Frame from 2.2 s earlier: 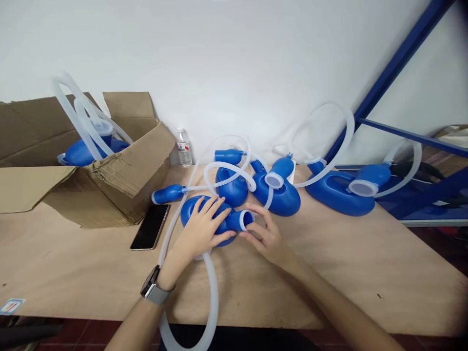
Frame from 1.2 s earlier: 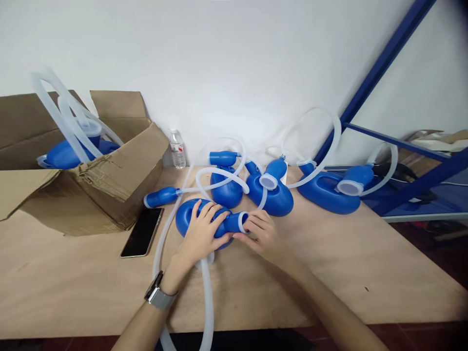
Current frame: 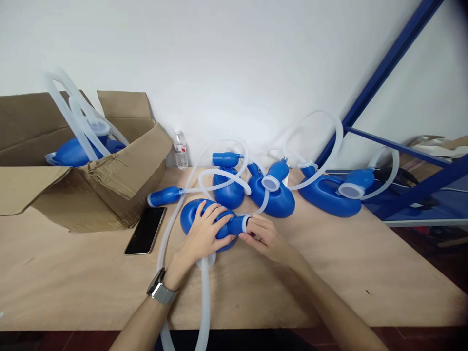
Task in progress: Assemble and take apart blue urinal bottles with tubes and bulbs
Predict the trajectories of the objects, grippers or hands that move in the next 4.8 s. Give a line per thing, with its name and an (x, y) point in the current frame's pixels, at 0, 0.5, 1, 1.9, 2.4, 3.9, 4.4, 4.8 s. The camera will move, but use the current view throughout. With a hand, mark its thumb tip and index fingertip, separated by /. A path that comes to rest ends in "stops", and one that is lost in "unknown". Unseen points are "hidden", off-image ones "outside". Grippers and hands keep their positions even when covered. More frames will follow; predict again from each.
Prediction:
blue bulb cup with handle: (165, 196) (165, 196) (165, 195) (170, 186) (200, 260) (288, 265) (290, 262) (286, 261)
long translucent tube: (163, 320) (163, 320) (192, 298) (194, 267) (292, 346) (179, 277) (178, 291) (163, 300)
white sealing ring: (246, 224) (255, 211) (259, 209) stops
left hand: (233, 234)/(233, 218) (225, 220)/(229, 214) (177, 193)/(181, 183) (180, 190)/(169, 174) (208, 250)/(190, 231) (270, 248)/(265, 246) (271, 248)/(263, 256) (266, 244)/(255, 252)
right hand: (242, 232)/(252, 241) (256, 228)/(253, 221) (257, 284)/(259, 285) (281, 258)/(279, 238) (202, 300)/(213, 251) (304, 274)/(296, 253) (303, 273)/(299, 251) (300, 276)/(297, 252)

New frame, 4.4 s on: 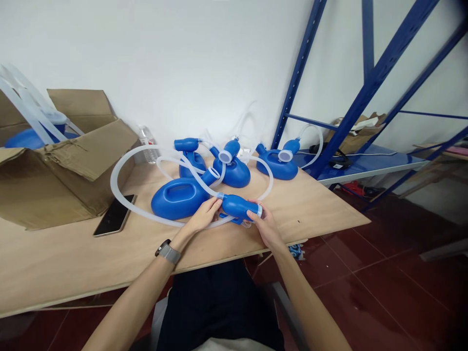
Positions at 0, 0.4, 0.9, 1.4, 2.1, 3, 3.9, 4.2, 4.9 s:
long translucent tube: (133, 208) (122, 213) (127, 231) (122, 228) (146, 216) hidden (147, 217) (147, 219) (143, 227)
translucent lid with strap: (260, 211) (257, 211) (254, 214) (257, 213) (247, 220) (250, 219) hidden hidden (256, 220)
left hand: (224, 201)/(220, 210) (221, 198)/(215, 208) (219, 196)/(211, 205) (222, 199)/(213, 208) (217, 196)/(210, 203) unknown
right hand: (247, 210)/(248, 201) (244, 212)/(246, 201) (240, 217)/(244, 201) (243, 216)/(247, 202) (241, 219)/(236, 211) (241, 219)/(239, 208) (241, 220)/(233, 213) (241, 223)/(230, 217) (245, 218)/(247, 205)

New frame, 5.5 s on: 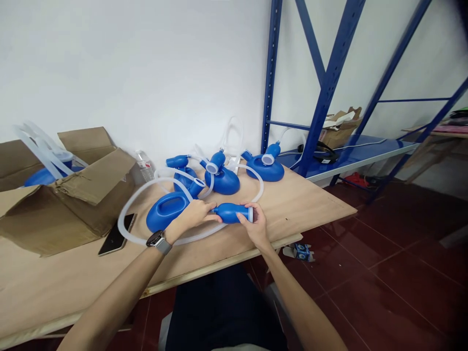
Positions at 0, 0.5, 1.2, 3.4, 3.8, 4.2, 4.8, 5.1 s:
blue bulb cup with handle: (231, 213) (234, 210) (278, 198) (125, 159) (149, 172) (180, 180) (201, 227) (208, 233)
long translucent tube: (128, 236) (110, 263) (114, 225) (129, 215) (131, 210) (129, 210) (124, 208) (124, 208)
translucent lid with strap: (251, 214) (254, 214) hidden hidden hidden hidden (210, 217) (217, 219)
left hand: (223, 221)/(212, 214) (222, 215)/(208, 214) (190, 215)/(193, 219) (141, 215)/(144, 211) (140, 214)/(144, 209) (135, 217)/(140, 207) (209, 237)/(204, 210) (214, 240)/(213, 218)
right hand: (238, 214)/(244, 208) (242, 210)/(250, 207) (288, 194)/(292, 197) (115, 123)/(130, 142) (138, 156)/(147, 160) (181, 163)/(185, 166) (203, 215)/(202, 211) (211, 217)/(207, 220)

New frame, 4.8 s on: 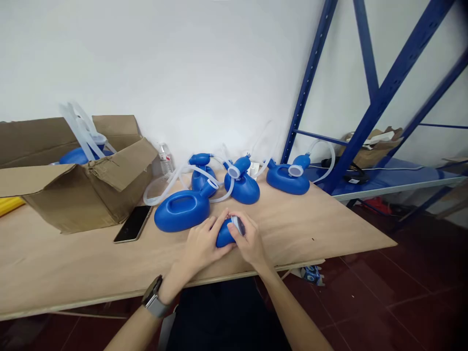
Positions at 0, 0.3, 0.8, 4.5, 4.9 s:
blue bulb cup with handle: (225, 233) (233, 241) (208, 228) (220, 220) (220, 220)
translucent lid with strap: (238, 224) (245, 228) (258, 223) (245, 211) (245, 211)
white sealing ring: hidden hidden (213, 211) (238, 215) (238, 215)
left hand: (232, 245)/(229, 215) (238, 250)/(237, 224) (220, 227)/(213, 223) unknown
right hand: (230, 221)/(228, 216) (240, 225)/(233, 227) (253, 201)/(247, 203) unknown

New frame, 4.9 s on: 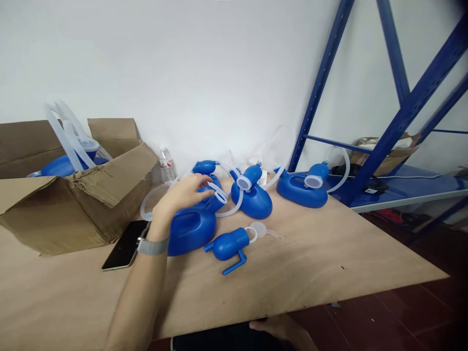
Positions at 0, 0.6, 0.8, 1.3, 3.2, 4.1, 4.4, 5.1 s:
blue urinal bottle: (192, 230) (193, 229) (194, 228) (194, 224) (204, 211) (236, 204) stops
white sealing ring: (221, 197) (222, 198) (223, 198) (220, 191) (218, 187) (216, 181) (213, 185) (216, 181)
left hand: (215, 191)/(213, 184) (219, 207)/(208, 209) (219, 207)/(208, 208) (219, 206)/(208, 208) (218, 204)/(211, 197) (219, 187)/(223, 179) (215, 189)/(220, 180) (219, 185)/(218, 180)
right hand: (252, 317)/(251, 299) (261, 312)/(258, 294) (228, 220)/(225, 218) (214, 188)/(212, 192) (215, 203)/(209, 179) (217, 193)/(218, 174) (214, 197)/(216, 177) (216, 196)/(215, 179)

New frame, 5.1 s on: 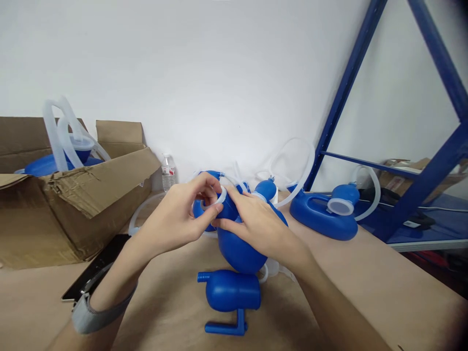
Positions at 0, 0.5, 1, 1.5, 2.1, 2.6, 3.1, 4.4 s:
blue urinal bottle: (241, 242) (242, 245) (244, 244) (244, 225) (251, 236) (309, 253) (366, 269) (360, 277)
blue bulb cup with handle: (231, 291) (231, 291) (231, 291) (231, 291) (231, 291) (231, 291) (231, 291) (206, 289)
white sealing ring: (217, 196) (204, 196) (191, 196) (175, 196) (193, 210) hidden hidden (203, 237)
left hand: (221, 204)/(219, 196) (220, 211)/(216, 218) (217, 216)/(206, 223) (187, 202)/(177, 204) (192, 215)/(200, 215) (234, 252)/(238, 257) (262, 279)/(275, 273) (200, 246)/(207, 226)
right hand: (216, 217)/(217, 194) (213, 217)/(214, 204) (203, 228)/(210, 216) (207, 244)/(212, 221) (222, 210)/(230, 190) unknown

